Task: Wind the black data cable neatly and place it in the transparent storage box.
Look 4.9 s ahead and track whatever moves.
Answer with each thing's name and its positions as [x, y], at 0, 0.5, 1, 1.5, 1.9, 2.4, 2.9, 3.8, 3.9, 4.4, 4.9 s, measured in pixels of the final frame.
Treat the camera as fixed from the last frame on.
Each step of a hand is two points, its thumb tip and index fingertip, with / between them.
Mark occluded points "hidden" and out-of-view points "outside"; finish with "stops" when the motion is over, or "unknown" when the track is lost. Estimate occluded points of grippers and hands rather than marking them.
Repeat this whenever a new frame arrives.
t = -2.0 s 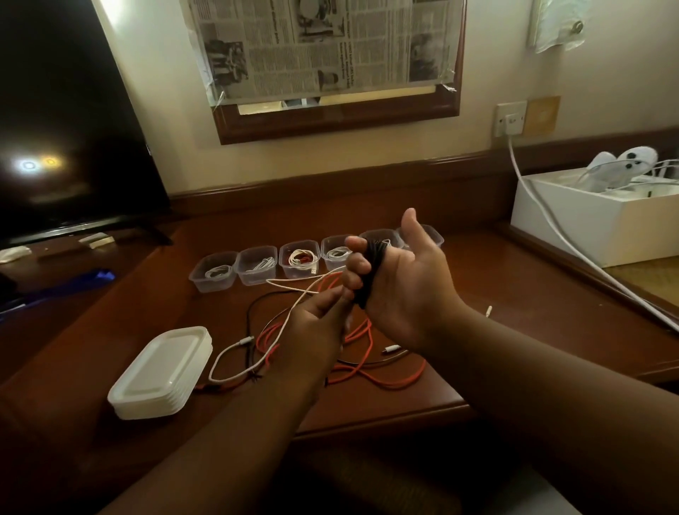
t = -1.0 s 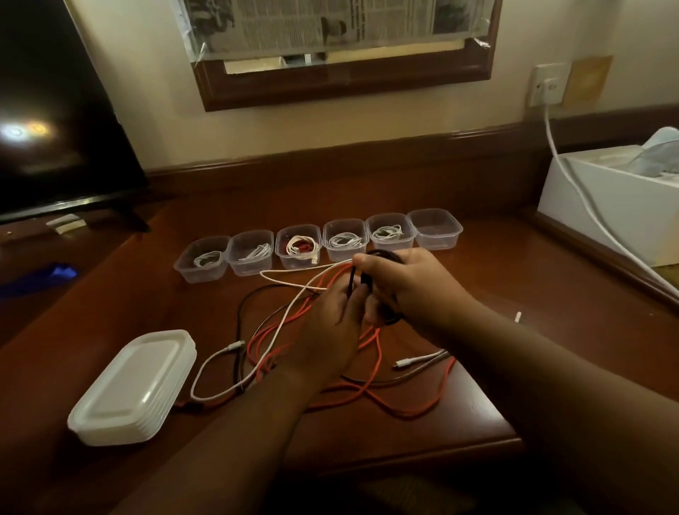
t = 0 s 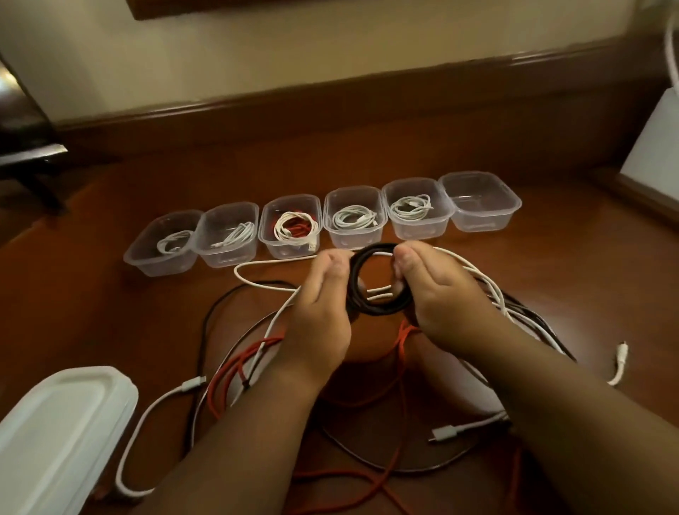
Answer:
black data cable: [379, 279] [388, 264] [378, 282] [403, 258] [413, 243] [384, 265] [372, 273] [384, 254] [381, 257] [382, 260] [373, 288]
left hand: [340, 251]/[368, 263] [364, 273]/[378, 257] [374, 270]/[376, 258] [343, 259]/[358, 264] [367, 272]/[378, 268] [377, 277]/[387, 263] [391, 277]/[391, 275] [391, 290]/[397, 258] [388, 286]/[390, 260] [380, 286]/[388, 263] [354, 270]/[358, 257]
right hand: [395, 244]/[393, 279] [409, 234]/[397, 268] [390, 249]/[389, 276] [419, 227]/[409, 245] [436, 213]/[426, 240] [400, 242]/[384, 260] [385, 250]/[370, 277] [397, 240]/[380, 260] [395, 242]/[380, 261] [376, 252]/[367, 266] [376, 268]/[369, 277]

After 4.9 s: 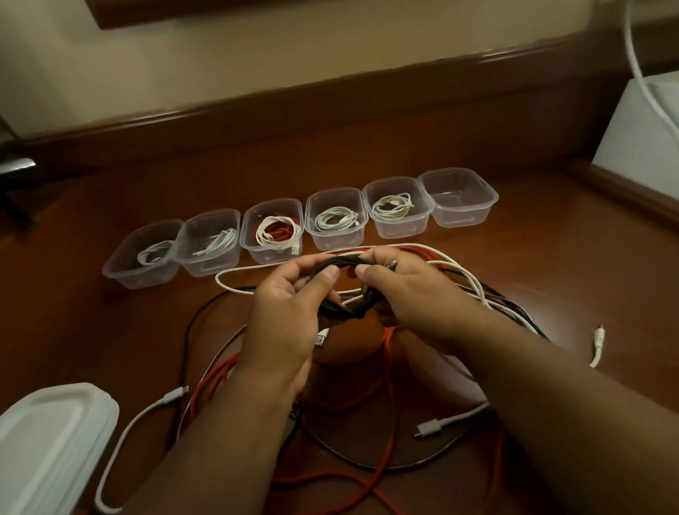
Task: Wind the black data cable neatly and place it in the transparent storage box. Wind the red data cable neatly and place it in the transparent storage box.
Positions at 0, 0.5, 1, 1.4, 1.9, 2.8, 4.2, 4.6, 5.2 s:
black data cable: [346, 287] [339, 278] [230, 314] [127, 257] [142, 252] [127, 265] stops
red data cable: [384, 378] [384, 378] [384, 378] [384, 378] [384, 378] [317, 398] [353, 408] [378, 371] [365, 336]
left hand: [332, 271]/[335, 257] [317, 263]/[322, 254] [229, 285]/[232, 257] [111, 256]/[102, 242] [128, 255]/[125, 255] [234, 388]/[223, 379] [327, 372]/[331, 355] [330, 305]/[323, 312] [340, 266]/[344, 286]
right hand: [354, 267]/[347, 276] [355, 259]/[359, 250] [223, 286]/[244, 235] [227, 352]/[232, 305] [229, 352]/[230, 304] [252, 316]/[266, 322] [286, 310]/[279, 354] [386, 225]/[420, 205] [510, 57]/[439, 119]

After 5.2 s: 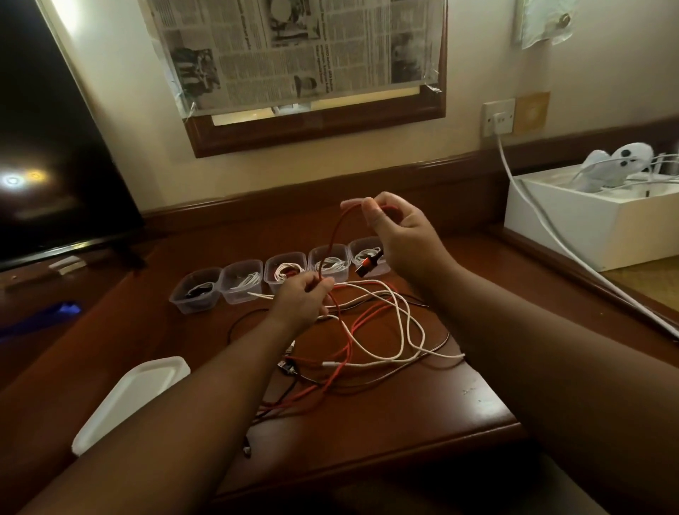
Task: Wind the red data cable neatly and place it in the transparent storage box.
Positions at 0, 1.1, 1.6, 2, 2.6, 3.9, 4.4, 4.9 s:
red data cable: [342, 313] [365, 245] [345, 256] [354, 253] [367, 209] [321, 247] [366, 188] [331, 224]
left hand: [329, 278]/[331, 289] [315, 289]/[314, 302] [306, 244]/[305, 261] [311, 273]/[306, 285] [304, 286]/[306, 306] [311, 262]/[317, 269] [311, 277]/[315, 297] [299, 207]/[304, 228]
right hand: [368, 201]/[354, 215] [373, 181]/[356, 195] [316, 243]/[312, 246] [311, 237]/[323, 233] [365, 174]/[361, 167] [312, 280]/[319, 273] [367, 148]/[343, 156] [307, 246]/[318, 238]

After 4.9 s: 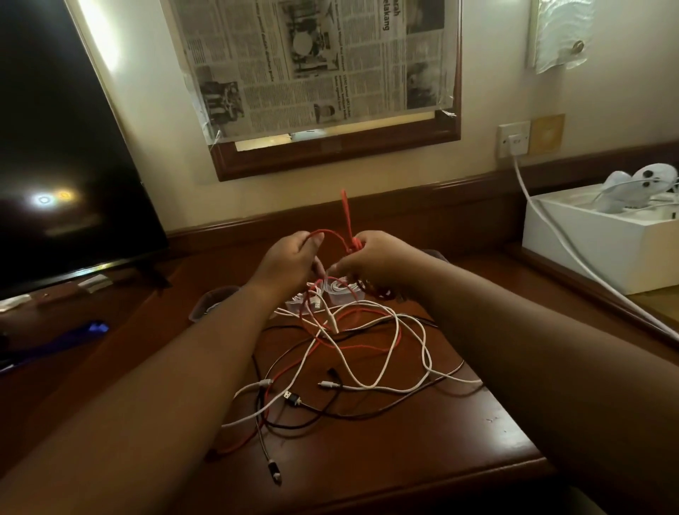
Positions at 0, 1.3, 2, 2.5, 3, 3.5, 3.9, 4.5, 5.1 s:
red data cable: [350, 246] [364, 251] [352, 266] [364, 242] [397, 239] [373, 245] [356, 259] [396, 221] [369, 303]
left hand: [321, 232]/[325, 251] [319, 236]/[325, 249] [320, 248]/[320, 256] [315, 240]/[331, 245] [383, 306]/[381, 299] [310, 262]/[315, 270] [354, 215]/[356, 225] [343, 325]/[343, 350] [321, 280]/[332, 259]
right hand: [329, 270]/[339, 262] [340, 258]/[341, 263] [333, 283]/[336, 272] [351, 248]/[347, 258] [403, 204]/[392, 212] [355, 247]/[353, 251] [335, 262]/[331, 267] [409, 182]/[398, 197] [351, 303]/[346, 310]

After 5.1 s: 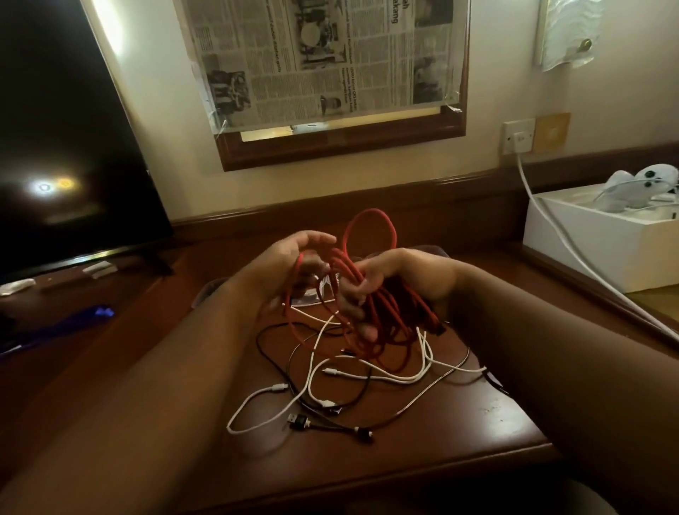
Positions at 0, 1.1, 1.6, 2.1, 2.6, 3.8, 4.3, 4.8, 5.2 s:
red data cable: [373, 292] [328, 328] [341, 309] [366, 379] [367, 274] [344, 249] [340, 268] [293, 360] [386, 212]
left hand: [326, 269]/[337, 249] [306, 317]/[340, 296] [311, 270]/[339, 254] [330, 247]/[370, 271] [343, 297]/[349, 317] [348, 284]/[365, 300] [333, 267]/[337, 279] [341, 282]/[336, 291] [367, 307]/[386, 317]
right hand: [356, 291]/[352, 297] [323, 288]/[331, 300] [340, 258]/[344, 299] [333, 260]/[367, 302] [335, 275]/[362, 302] [347, 208]/[327, 228] [338, 214]/[355, 288] [320, 248]/[343, 311] [399, 155]/[366, 224]

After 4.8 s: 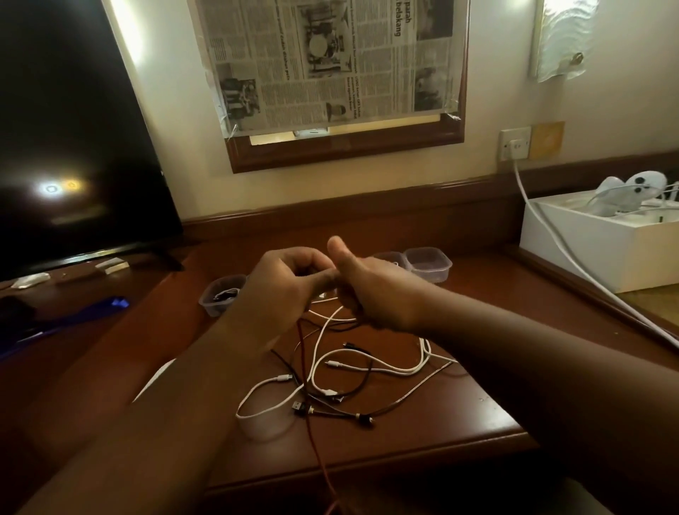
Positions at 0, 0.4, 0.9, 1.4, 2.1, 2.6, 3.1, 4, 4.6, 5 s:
red data cable: [302, 340] [388, 206] [383, 211] [357, 263] [374, 241] [388, 212] [356, 301] [356, 312] [381, 273] [400, 233]
left hand: [347, 270]/[342, 279] [370, 293]/[387, 302] [348, 275]/[362, 291] [335, 249]/[330, 264] [358, 281]/[348, 280] [367, 292]/[388, 290] [355, 279]/[350, 279] [344, 283]/[339, 289] [349, 295]/[343, 296] [364, 298]/[384, 302]
right hand: [329, 239]/[349, 296] [400, 155]/[371, 216] [434, 152]/[372, 195] [370, 187]/[345, 276] [331, 224]/[356, 291] [456, 157]/[362, 198] [347, 221]/[359, 315] [340, 244]/[342, 346] [343, 255]/[362, 321] [455, 180]/[371, 222]

